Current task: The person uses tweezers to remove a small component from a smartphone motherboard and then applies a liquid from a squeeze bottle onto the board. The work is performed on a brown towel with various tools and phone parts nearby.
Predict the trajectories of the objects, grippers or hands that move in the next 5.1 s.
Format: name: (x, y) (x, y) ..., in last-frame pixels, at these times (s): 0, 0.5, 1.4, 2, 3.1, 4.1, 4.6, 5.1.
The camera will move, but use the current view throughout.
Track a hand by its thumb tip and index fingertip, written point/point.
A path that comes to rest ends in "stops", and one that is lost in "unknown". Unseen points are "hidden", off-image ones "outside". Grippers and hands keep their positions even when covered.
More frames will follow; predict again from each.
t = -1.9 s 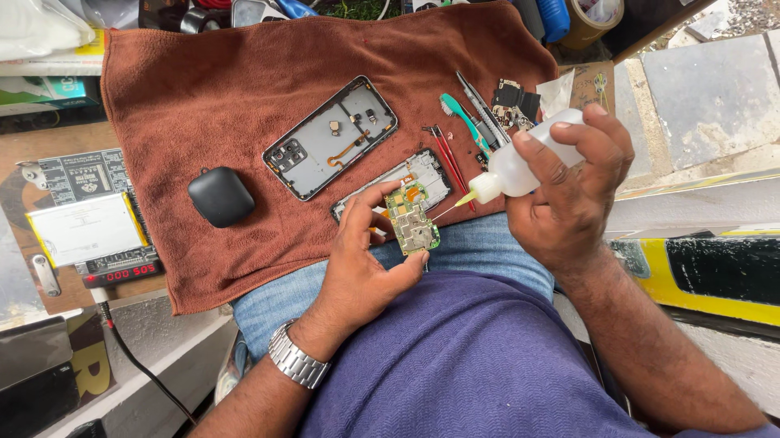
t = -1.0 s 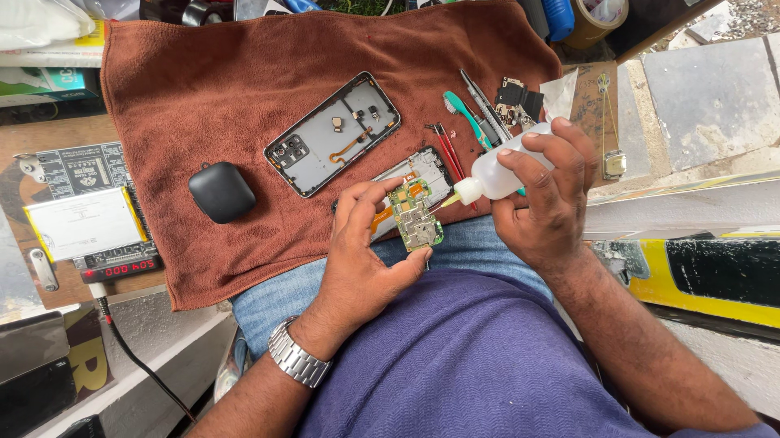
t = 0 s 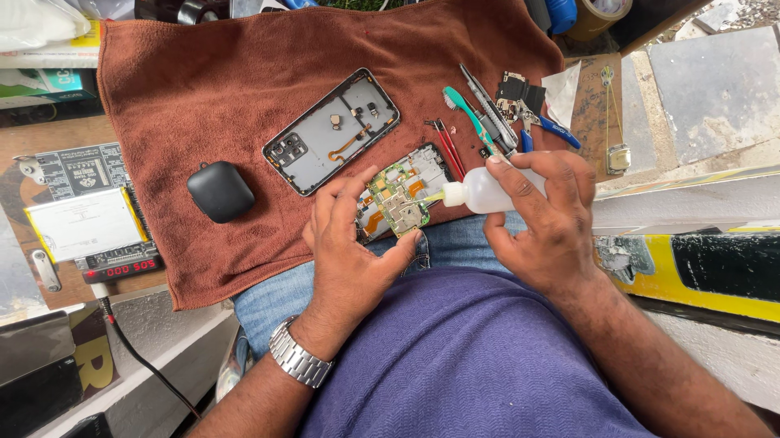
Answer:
translucent squeeze bottle with needle tip: (496, 189) (482, 248) (480, 250) (494, 246) (504, 235) (505, 235) (498, 245) (496, 252)
left hand: (415, 240)/(373, 171) (414, 234)/(363, 171) (417, 236)/(366, 172) (410, 238)/(376, 165) (410, 241)/(385, 164) (416, 241)/(381, 167) (416, 239)/(373, 171) (415, 232)/(352, 183)
right hand: (500, 210)/(491, 162) (474, 279)/(485, 211) (472, 281)/(482, 217) (491, 275)/(494, 213) (505, 264)/(498, 203) (505, 265)/(500, 203) (498, 273)/(493, 211) (493, 282)/(493, 218)

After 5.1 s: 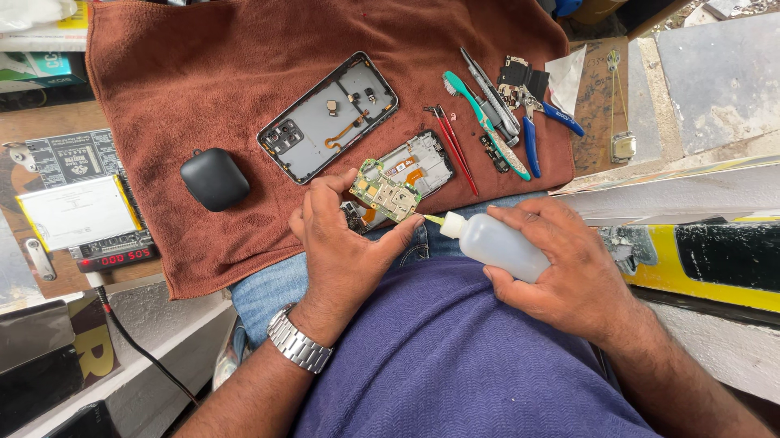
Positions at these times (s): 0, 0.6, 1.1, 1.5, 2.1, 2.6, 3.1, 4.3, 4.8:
green smartphone motherboard: (385, 191) (387, 192) (392, 190) (391, 190) (393, 190) (393, 190) (396, 187) (402, 189) (402, 189)
translucent squeeze bottle with needle tip: (497, 246) (502, 247) (506, 249) (506, 251) (505, 248) (505, 247) (525, 219) (503, 233) (503, 233)
left hand: (415, 225)/(351, 174) (419, 229)/(353, 174) (421, 228)/(357, 170) (422, 229)/(358, 172) (423, 228)/(359, 170) (422, 228)/(361, 171) (425, 230)/(364, 165) (429, 235)/(376, 166) (430, 236)/(376, 167)
right hand: (494, 276)/(495, 210) (497, 276)/(498, 210) (504, 281)/(505, 213) (504, 280)/(506, 213) (506, 278)/(502, 212) (506, 276)/(503, 212) (511, 250)/(533, 180) (503, 261)/(496, 201) (504, 263)/(497, 202)

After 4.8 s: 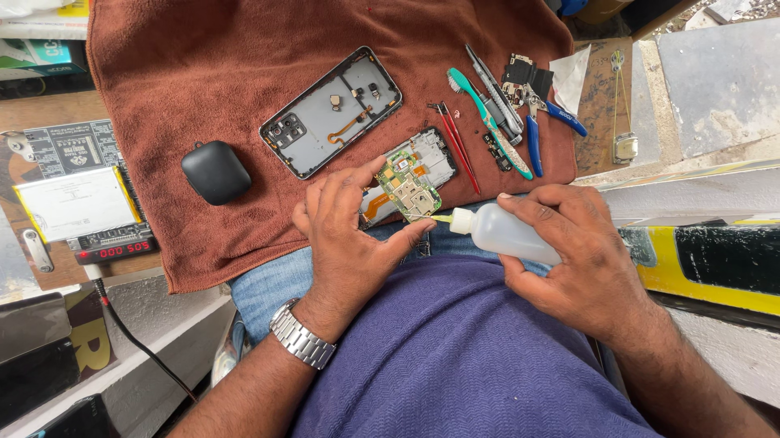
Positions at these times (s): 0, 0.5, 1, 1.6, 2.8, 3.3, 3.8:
translucent squeeze bottle with needle tip: (509, 232) (509, 232) (507, 231) (495, 220) (504, 209) (511, 209) (504, 207)
right hand: (509, 262)/(505, 200) (509, 261)/(504, 199) (508, 260)/(503, 198) (494, 249)/(492, 183) (502, 237)/(504, 173) (507, 238)/(511, 175) (501, 236)/(504, 171)

